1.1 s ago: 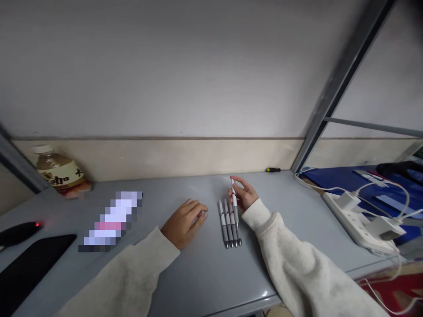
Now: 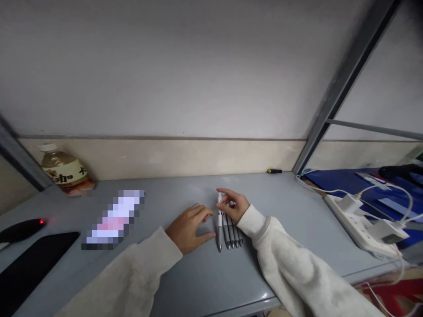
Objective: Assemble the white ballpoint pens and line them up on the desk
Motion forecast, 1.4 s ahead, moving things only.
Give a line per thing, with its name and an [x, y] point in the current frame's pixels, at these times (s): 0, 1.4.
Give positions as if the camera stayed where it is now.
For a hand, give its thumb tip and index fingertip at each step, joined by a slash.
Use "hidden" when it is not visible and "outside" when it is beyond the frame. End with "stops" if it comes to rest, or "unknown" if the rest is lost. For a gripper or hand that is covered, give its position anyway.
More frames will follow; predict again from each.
left hand: [212, 233]/[213, 220] [220, 244]/[222, 238]

